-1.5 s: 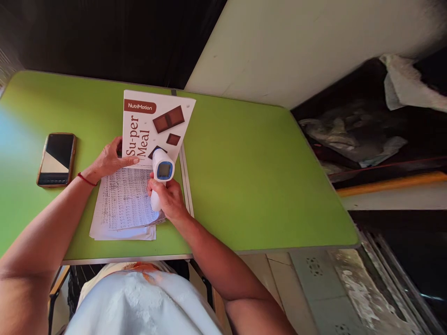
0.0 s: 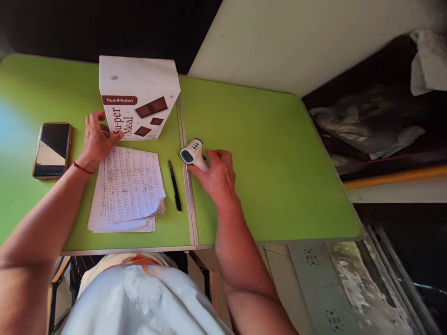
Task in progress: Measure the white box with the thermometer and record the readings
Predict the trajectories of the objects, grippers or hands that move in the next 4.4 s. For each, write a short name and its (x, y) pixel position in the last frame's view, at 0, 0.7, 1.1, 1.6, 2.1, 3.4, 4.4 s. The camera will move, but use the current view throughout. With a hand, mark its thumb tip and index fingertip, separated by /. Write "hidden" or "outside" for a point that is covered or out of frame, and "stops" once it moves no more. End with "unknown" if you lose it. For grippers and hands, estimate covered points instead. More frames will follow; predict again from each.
black pen: (175, 185) (178, 176) (196, 185) (197, 183) (195, 187) stops
left hand: (127, 132)/(108, 117) (145, 232)/(159, 210) (144, 222)/(160, 207) stops
right hand: (189, 164)/(199, 156) (179, 180)/(170, 167) (185, 176)/(178, 174) (171, 178)/(172, 181) (165, 182)/(168, 185) stops

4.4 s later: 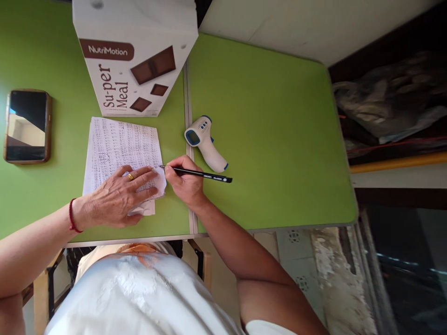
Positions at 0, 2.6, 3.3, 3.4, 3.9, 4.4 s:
white and blue infrared thermometer: (205, 142) (197, 139) (158, 132) (158, 131) (154, 133) (153, 132)
black pen: (196, 173) (175, 192) stops
left hand: (139, 212)/(156, 191) (116, 112)/(101, 80) (117, 96)/(114, 96) (118, 97)/(115, 97) stops
right hand: (165, 166)/(168, 171) (192, 152)/(200, 148) (147, 139)/(149, 140) (146, 137)/(148, 139) (140, 139)/(143, 145) (140, 138)/(143, 144)

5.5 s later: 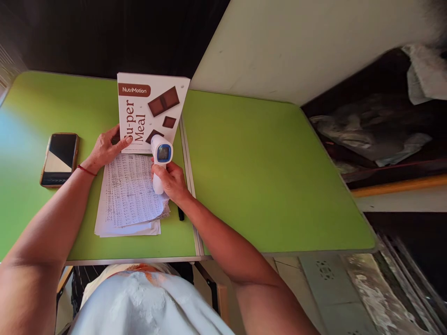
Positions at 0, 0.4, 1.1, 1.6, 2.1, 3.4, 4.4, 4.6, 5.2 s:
white and blue infrared thermometer: (161, 160) (161, 160) (161, 161) (190, 156) (191, 153) (197, 161) stops
black pen: (180, 210) (180, 210) (180, 210) (180, 210) (180, 210) (198, 183) (192, 186) stops
left hand: (135, 137)/(132, 136) (134, 138)/(131, 135) (135, 139)/(131, 134) (131, 139)/(119, 125) unknown
right hand: (150, 164)/(152, 169) (150, 163)/(151, 169) (150, 164)/(151, 169) (186, 166)/(190, 162) (179, 169)/(188, 166) (178, 175)/(169, 177) (167, 182)/(169, 186) stops

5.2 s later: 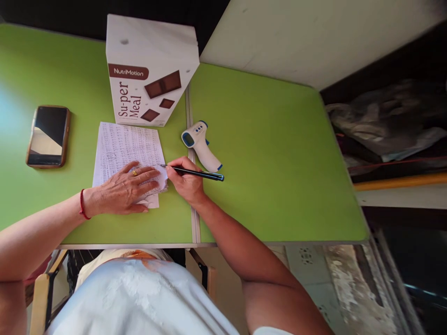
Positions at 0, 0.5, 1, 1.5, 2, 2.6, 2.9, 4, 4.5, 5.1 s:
white Super Meal box: (149, 78) (149, 78) (149, 78) (149, 78) (149, 78) (149, 78) (149, 78) hidden (145, 100) (144, 100)
white and blue infrared thermometer: (200, 145) (200, 145) (200, 145) (200, 145) (200, 145) (200, 145) (200, 145) (200, 145) (196, 140) (160, 153)
black pen: (193, 172) (195, 171) (193, 173) (195, 171) (194, 172) (195, 171) (195, 171) (173, 177) stops
right hand: (167, 166)/(168, 170) (166, 167)/(169, 171) (165, 166)/(169, 171) (168, 166)/(171, 170) (166, 165)/(170, 171) (168, 166)/(170, 170) (166, 166)/(170, 172) (177, 163)/(162, 158) (188, 149)/(192, 143) (145, 163)/(147, 158)

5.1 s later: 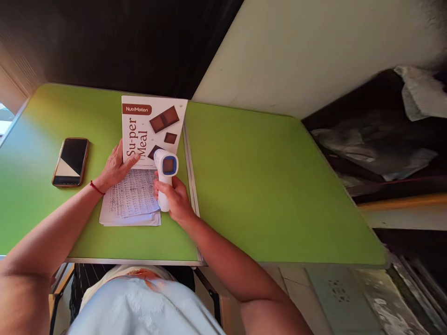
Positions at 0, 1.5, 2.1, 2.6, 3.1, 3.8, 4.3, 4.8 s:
white Super Meal box: (152, 133) (152, 133) (152, 133) (152, 133) (151, 132) (152, 134) (141, 123) (134, 118)
white and blue infrared thermometer: (166, 174) (163, 173) (163, 173) (165, 172) (166, 173) (191, 160) (198, 159) (199, 160)
left hand: (139, 155)/(138, 146) (140, 158)/(139, 147) (140, 159)/(138, 147) (141, 161)/(136, 146) (143, 167)/(135, 145) (143, 165)/(135, 145) (135, 152)/(119, 127) (123, 140)/(114, 130)
right hand: (153, 182)/(154, 178) (151, 183)/(155, 186) (151, 183)/(154, 186) (149, 185)/(153, 186) (150, 185)/(153, 186) (175, 169)/(178, 169) (192, 169)/(200, 160) (189, 172)/(196, 168)

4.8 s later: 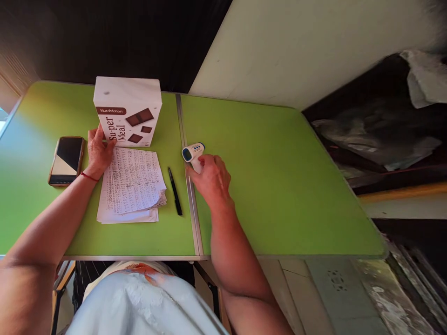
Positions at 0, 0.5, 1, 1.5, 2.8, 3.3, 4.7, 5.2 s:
white Super Meal box: (128, 115) (140, 114) stops
black pen: (175, 192) (179, 192) (199, 189) (199, 189) (193, 193) (194, 193) (197, 192) (197, 192)
left hand: (119, 138)/(110, 128) (121, 144)/(107, 130) (154, 184)/(155, 180) (162, 203)/(158, 179) (163, 204)/(162, 180) stops
right hand: (187, 168)/(194, 163) (176, 188)/(173, 179) (180, 171)/(178, 171) (173, 186)/(176, 186) (166, 190)/(169, 192) (167, 189)/(170, 191) (169, 187)/(172, 190) (171, 188)/(173, 190)

